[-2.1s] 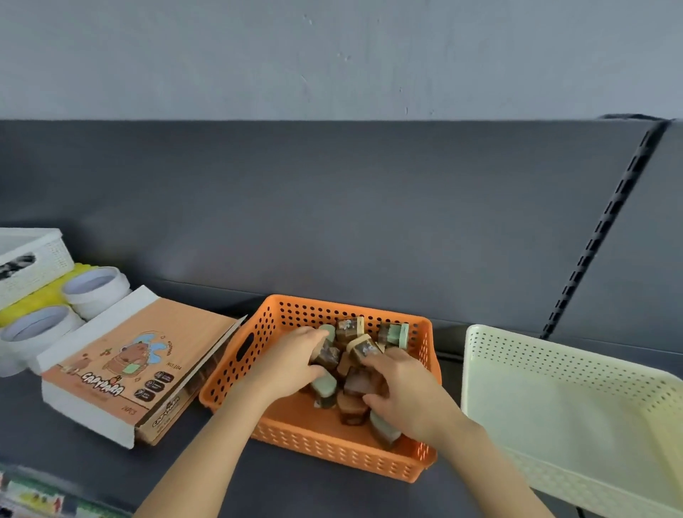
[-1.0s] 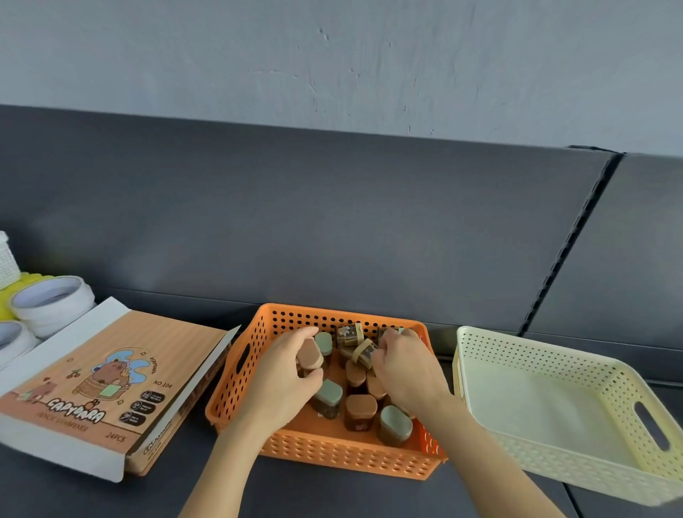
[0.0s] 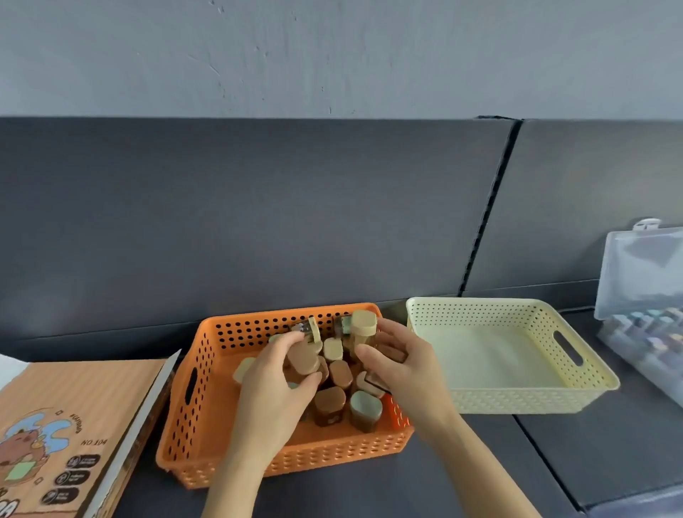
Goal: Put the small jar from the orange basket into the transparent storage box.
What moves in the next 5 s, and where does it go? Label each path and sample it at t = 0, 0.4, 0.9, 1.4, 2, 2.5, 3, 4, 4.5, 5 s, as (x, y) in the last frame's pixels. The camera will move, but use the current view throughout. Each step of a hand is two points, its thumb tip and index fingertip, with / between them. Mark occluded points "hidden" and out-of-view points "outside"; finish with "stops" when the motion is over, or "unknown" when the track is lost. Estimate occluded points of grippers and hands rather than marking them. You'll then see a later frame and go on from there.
small jar with tan lid: (302, 360) (401, 357) outside outside outside outside outside outside outside outside
small jar with beige lid: (363, 328) (470, 348) outside outside outside outside outside outside outside outside
small jar with brown lid: (388, 354) (515, 385) outside outside outside outside outside outside outside outside
left hand: (318, 374)/(307, 331) (413, 370)/(405, 330) outside outside outside outside outside outside outside outside
right hand: (356, 347)/(360, 321) (461, 368)/(467, 352) outside outside outside outside outside outside outside outside

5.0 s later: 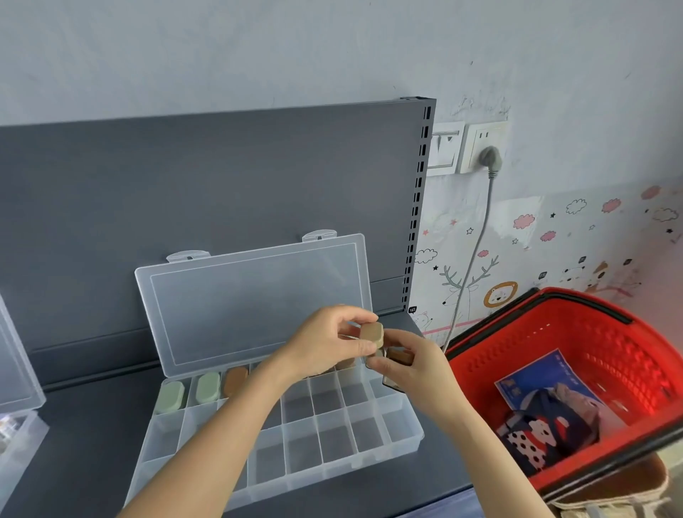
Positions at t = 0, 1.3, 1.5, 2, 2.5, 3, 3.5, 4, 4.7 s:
small jar with beige lid: (371, 336) (306, 357) (287, 360) (179, 394) (149, 414) (154, 436) (147, 441) hidden hidden
small jar with brown lid: (399, 357) (365, 349) (337, 357) (337, 357) (337, 357) (337, 357) (337, 357) hidden hidden
left hand: (377, 346)/(379, 319) (310, 362)/(310, 339) (291, 367)/(293, 343) (188, 402)/(193, 373) (154, 425)/(164, 385) (156, 441)/(166, 395) (134, 465)/(122, 408) outside unknown
right hand: (369, 356)/(365, 341) (367, 357)/(366, 338) (332, 348)/(327, 314) (232, 386)/(237, 346) (216, 403)/(212, 396) (206, 409)/(204, 390) (170, 442)/(179, 396) outside/(60, 464) outside

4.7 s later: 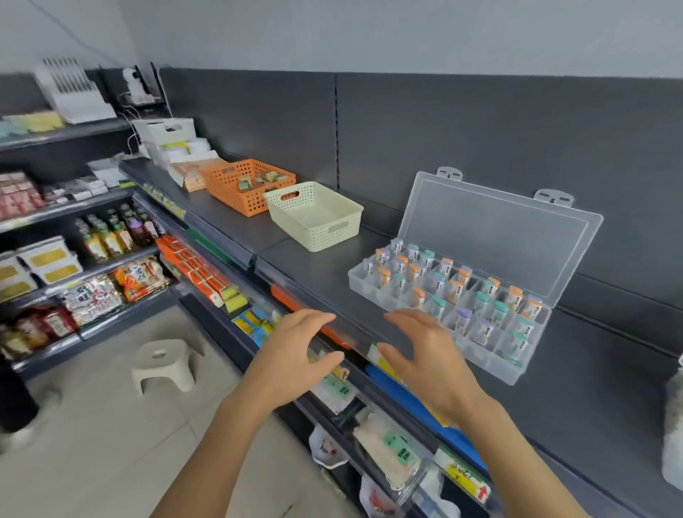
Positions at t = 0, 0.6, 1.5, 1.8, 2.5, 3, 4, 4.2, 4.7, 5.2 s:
small jar with green lid: hidden hidden (238, 186) (238, 186) (238, 186) (238, 186) (239, 177) (239, 177) (238, 175) (237, 166)
small jar with brown lid: hidden hidden (244, 193) (244, 193) (244, 193) (244, 193) (244, 192) (244, 192) (247, 186) (254, 169)
left hand: (342, 348)/(336, 309) (233, 267)/(229, 237) (198, 197)/(200, 177) (194, 184)/(200, 166) (224, 169)/(232, 156) (237, 184)/(253, 173) (238, 177)/(245, 170) (238, 177)/(245, 170) (238, 176)/(245, 168) (236, 168)/(242, 160)
right hand: (380, 338)/(384, 305) (260, 247)/(264, 228) (228, 190)/(232, 181) (219, 182)/(224, 173) (242, 173)/(248, 165) (248, 171)/(255, 162) (236, 188)/(251, 178) (236, 188)/(249, 180) (239, 184)/(249, 180) (247, 168)/(256, 163)

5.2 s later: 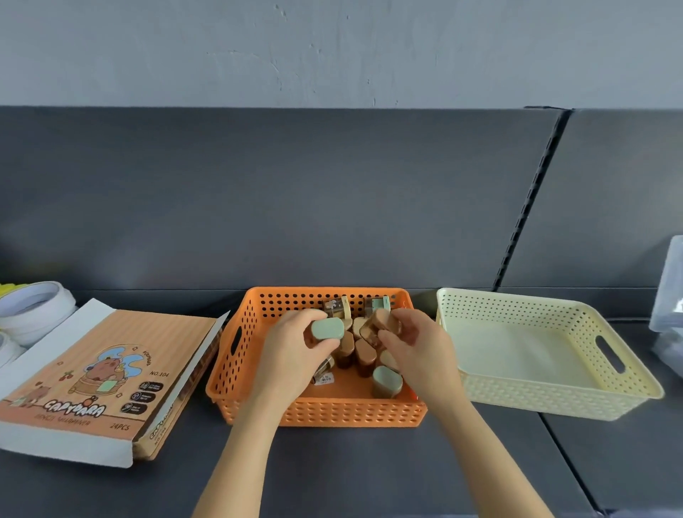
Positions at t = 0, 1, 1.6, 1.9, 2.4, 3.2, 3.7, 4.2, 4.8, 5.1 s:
small jar with green lid: (327, 330) (611, 402) outside outside outside outside outside outside outside outside
small jar with brown lid: (384, 321) outside outside outside outside outside outside outside outside outside
left hand: (335, 337)/(327, 311) (630, 424)/(619, 383) outside outside outside outside outside outside outside outside
right hand: (382, 329)/(388, 308) outside outside outside outside outside outside outside outside outside

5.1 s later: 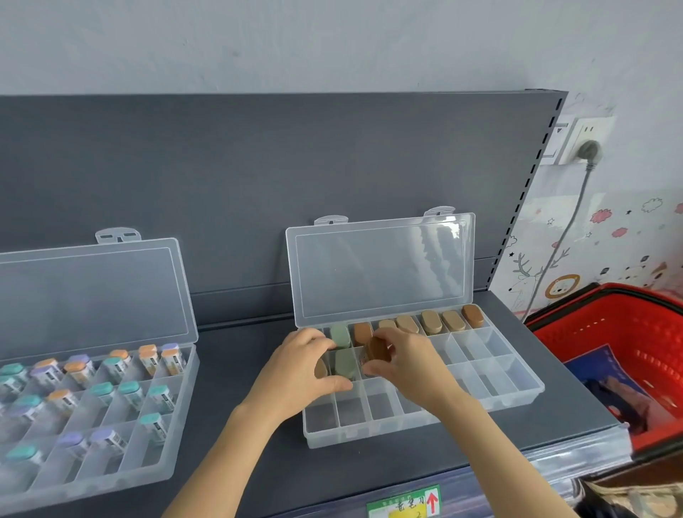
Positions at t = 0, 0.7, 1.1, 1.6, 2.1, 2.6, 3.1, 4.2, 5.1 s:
left hand: (355, 378)/(341, 334) (343, 378)/(335, 335) (332, 370)/(318, 328) (218, 415)/(197, 368) outside outside outside outside outside
right hand: (363, 364)/(370, 344) (361, 368)/(370, 331) (355, 360)/(354, 330) (251, 403)/(259, 350) outside outside outside outside outside

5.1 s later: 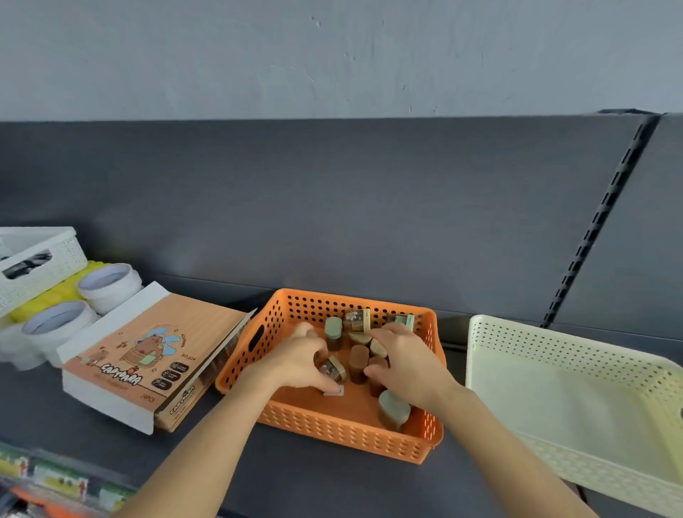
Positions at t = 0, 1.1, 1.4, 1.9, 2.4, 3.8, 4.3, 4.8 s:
small jars with beige lids: (330, 368) (307, 348) (306, 347) (324, 335) (385, 341) hidden hidden hidden
pair of small brown-lidded jars: (365, 365) (344, 372) (344, 373) (380, 346) (458, 376) hidden hidden hidden
left hand: (340, 389)/(327, 354) (319, 356)/(306, 330) (318, 355)/(305, 330) (334, 352)/(324, 320) (396, 362)/(386, 327) unknown
right hand: (364, 361)/(365, 324) (341, 390)/(335, 353) (340, 387)/(334, 356) (365, 348)/(380, 313) (437, 373)/(464, 341) unknown

